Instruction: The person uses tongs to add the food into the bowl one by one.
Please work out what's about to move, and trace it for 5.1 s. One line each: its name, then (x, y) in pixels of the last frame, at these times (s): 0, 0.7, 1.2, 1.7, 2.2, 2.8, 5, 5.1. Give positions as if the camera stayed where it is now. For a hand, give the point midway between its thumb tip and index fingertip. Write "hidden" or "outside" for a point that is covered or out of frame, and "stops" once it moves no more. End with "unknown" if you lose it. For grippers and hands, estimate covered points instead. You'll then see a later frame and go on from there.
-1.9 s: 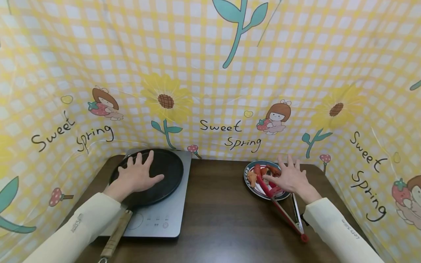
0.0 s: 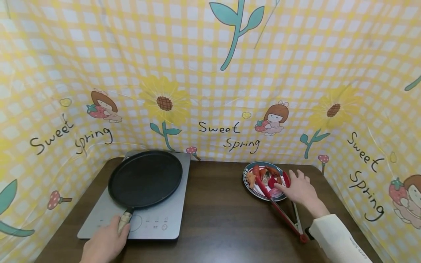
red-tipped metal tongs: (284, 204) (284, 204) (284, 204) (284, 204) (283, 202) (283, 201) (283, 194) (282, 194)
right hand: (274, 177) (278, 182) (281, 191) (281, 198) (280, 204) (279, 206) (277, 200) (276, 201)

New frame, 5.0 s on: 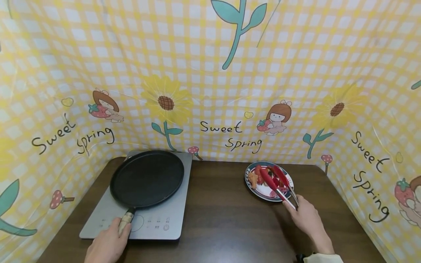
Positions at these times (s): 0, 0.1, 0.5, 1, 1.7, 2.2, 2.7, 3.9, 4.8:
red-tipped metal tongs: (286, 194) (285, 194) (276, 196) (272, 194) (271, 193) (267, 191) (267, 196) (272, 198) (262, 191)
right hand: (280, 200) (278, 201) (270, 202) (266, 197) (264, 195) (260, 193) (261, 201) (266, 208) (258, 200)

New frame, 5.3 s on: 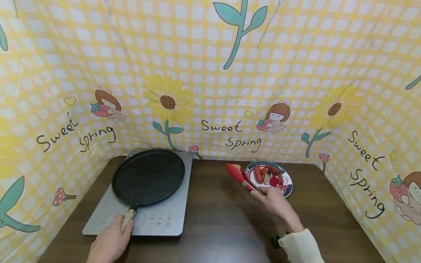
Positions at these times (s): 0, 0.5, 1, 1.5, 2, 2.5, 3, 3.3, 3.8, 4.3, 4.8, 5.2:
red-tipped metal tongs: (251, 186) (239, 184) (223, 183) (210, 181) (201, 184) (190, 186) (183, 186) (180, 185) (175, 185) (173, 184) (170, 183) (168, 182)
fried chicken piece: (236, 167) (224, 166) (208, 165) (194, 166) (184, 170) (174, 172) (168, 175) (165, 175) (161, 176) (159, 176) (157, 175) (154, 174)
right hand: (245, 194) (233, 192) (218, 190) (207, 190) (199, 193) (189, 192) (183, 191) (181, 192) (177, 192) (174, 191) (171, 189) (169, 188)

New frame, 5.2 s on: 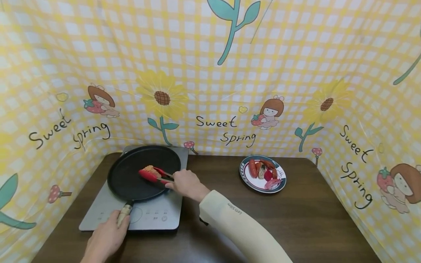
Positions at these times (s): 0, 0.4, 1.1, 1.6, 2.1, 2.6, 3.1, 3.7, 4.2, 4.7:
red-tipped metal tongs: (164, 178) (162, 177) (158, 174) (156, 172) (154, 172) (156, 169) (168, 168) (204, 170) (229, 172) (249, 175)
fried chicken piece: (149, 170) (148, 169) (144, 167) stops
right hand: (165, 184) (163, 183) (159, 181) (156, 179) (153, 178) (156, 177) (171, 176) (203, 179) (225, 181) (245, 179)

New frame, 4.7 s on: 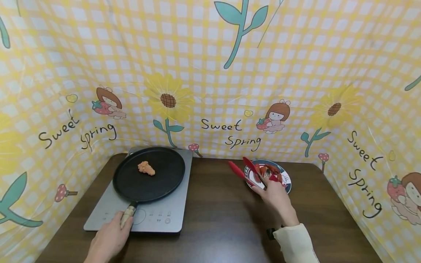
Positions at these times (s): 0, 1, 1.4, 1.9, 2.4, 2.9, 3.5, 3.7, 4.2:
red-tipped metal tongs: (253, 179) (265, 184) (267, 184) stops
right hand: (249, 182) (260, 193) (260, 194) (261, 193) (261, 191) (261, 193) (262, 197) stops

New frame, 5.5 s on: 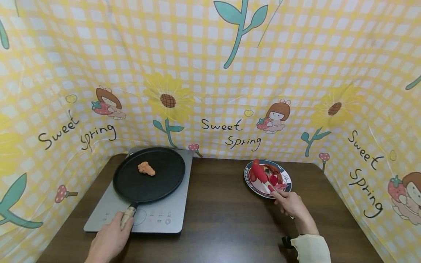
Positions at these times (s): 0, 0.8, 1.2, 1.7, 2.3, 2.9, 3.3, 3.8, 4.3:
red-tipped metal tongs: (271, 188) (270, 187) (268, 187) (260, 183) (243, 183) (221, 182) (207, 182) (199, 183) (187, 187)
red sausage: (254, 171) (253, 169) (251, 168) (240, 163) (221, 162) (198, 163) (185, 166) (176, 168) (164, 172)
right hand: (265, 196) (264, 196) (262, 197) (254, 194) (237, 193) (216, 191) (204, 192) (196, 191) (184, 193)

